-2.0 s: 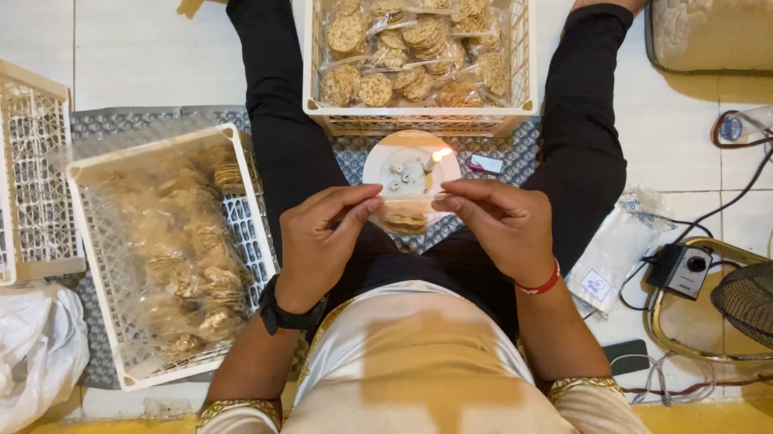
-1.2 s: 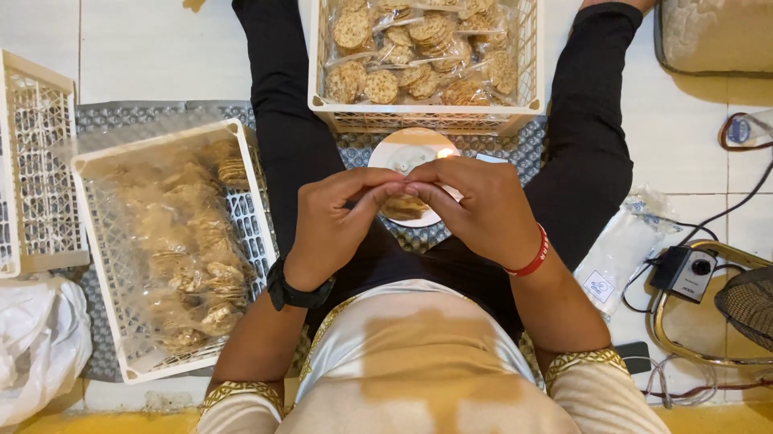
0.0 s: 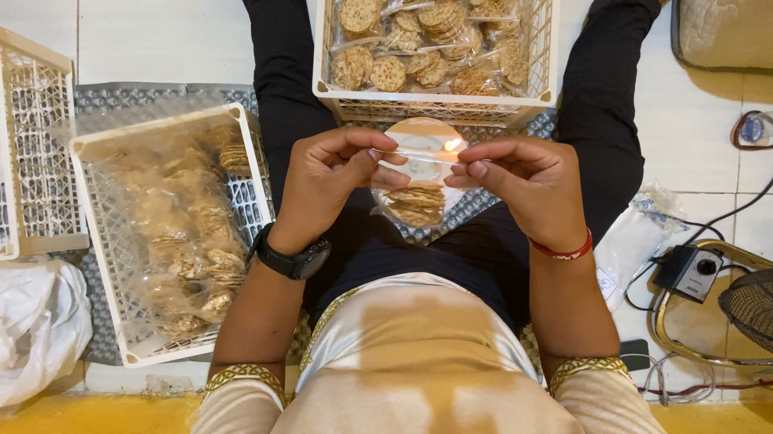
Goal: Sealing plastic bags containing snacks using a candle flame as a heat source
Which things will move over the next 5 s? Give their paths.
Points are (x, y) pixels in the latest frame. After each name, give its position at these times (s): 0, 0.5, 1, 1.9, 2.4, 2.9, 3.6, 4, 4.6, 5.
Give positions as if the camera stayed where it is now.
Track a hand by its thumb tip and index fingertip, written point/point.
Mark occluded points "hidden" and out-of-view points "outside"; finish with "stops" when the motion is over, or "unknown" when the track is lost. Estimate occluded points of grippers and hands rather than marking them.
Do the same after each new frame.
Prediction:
clear plastic bag of round crackers: (414, 195) (408, 182) (416, 205) (422, 207) (424, 206) (411, 202) (404, 215) (413, 220) (419, 225) (419, 203)
left hand: (380, 150)/(393, 143) (387, 157)/(393, 148) (406, 182)/(418, 171) (396, 176)/(407, 169) (403, 196)/(402, 177) (395, 184)/(405, 179) (393, 176)/(399, 176) (397, 178)/(404, 175) (390, 183)/(402, 180) (392, 178)/(396, 156)
right hand: (464, 164)/(461, 157) (465, 173)/(460, 159) (426, 183)/(416, 170) (472, 180)/(471, 174) (474, 196)/(474, 187) (459, 196)/(449, 179) (437, 185)/(427, 179) (467, 184)/(470, 178) (472, 195)/(469, 189) (469, 187)/(466, 178)

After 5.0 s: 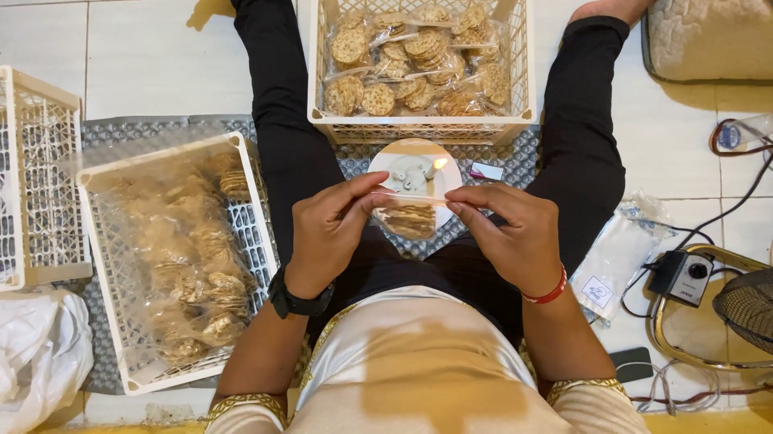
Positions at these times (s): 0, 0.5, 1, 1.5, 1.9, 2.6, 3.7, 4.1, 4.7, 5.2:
clear plastic bag of round crackers: (408, 217) (410, 233) (394, 232) (407, 234) (405, 237) (401, 224) (393, 235) (402, 238) (404, 244) (408, 245)
left hand: (382, 195)/(385, 175) (394, 208)/(411, 202) (377, 192)/(383, 194) (388, 195)/(398, 188) (387, 198)/(397, 196) (381, 196)/(392, 186) (378, 195)/(382, 194) (388, 195)/(394, 194) (397, 199)/(406, 197) (396, 202)/(404, 197)
right hand: (454, 200)/(450, 192) (418, 212)/(408, 201) (435, 198)/(427, 192) (459, 200)/(453, 190) (454, 210)/(446, 198) (446, 201)/(434, 193) (448, 205)/(440, 201) (458, 206)/(446, 188) (414, 202)/(408, 196) (414, 198)/(409, 200)

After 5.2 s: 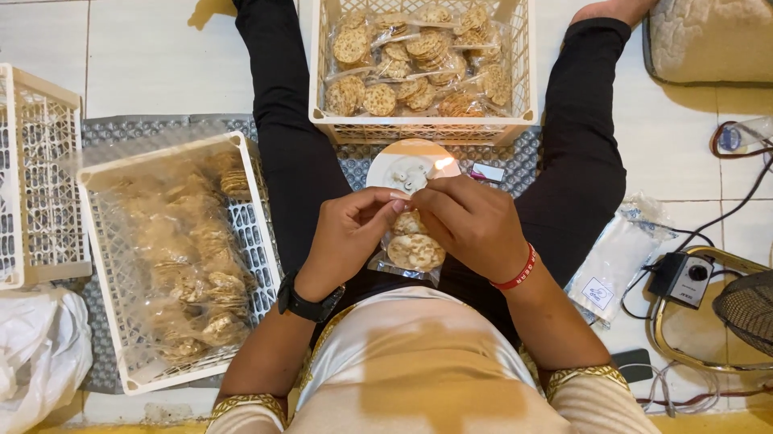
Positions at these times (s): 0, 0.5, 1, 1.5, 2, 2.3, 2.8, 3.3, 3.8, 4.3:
clear plastic bag of round crackers: (412, 244) (408, 242) (408, 242) (407, 237) (408, 238) (408, 242) (415, 248) (411, 235) (412, 224) (418, 213)
left hand: (400, 201)/(408, 196) (402, 202)/(411, 196) (404, 205)/(412, 202) (396, 194)/(405, 196) (387, 193)/(398, 195) (388, 196)/(397, 196) (407, 211)/(419, 208) (395, 196)/(406, 195) (396, 191)/(400, 189) (394, 180)/(397, 177)
right hand: (419, 197)/(414, 199) (414, 198)/(411, 196) (416, 204)/(409, 206) (446, 200)/(435, 200) (456, 201)/(441, 201) (460, 207)/(445, 208) (427, 213)/(423, 206) (455, 217)/(456, 211) (449, 197)/(447, 198) (447, 181)/(445, 184)

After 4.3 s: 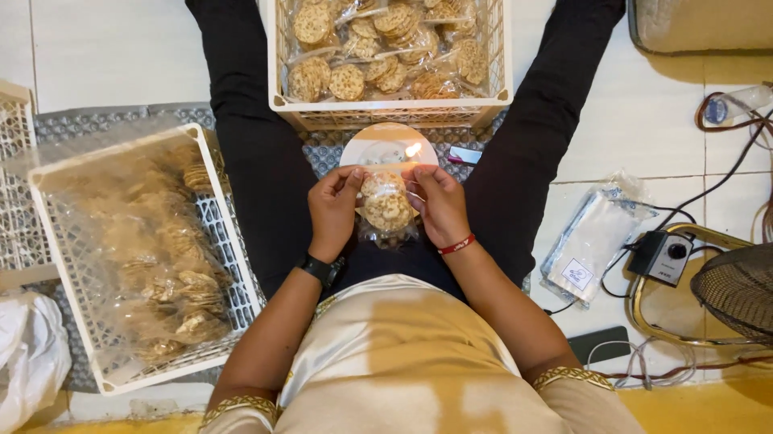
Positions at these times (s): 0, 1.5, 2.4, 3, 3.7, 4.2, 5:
clear plastic bag of round crackers: (386, 204) (396, 196) stops
left hand: (358, 171)/(362, 167) (361, 179)/(363, 184) stops

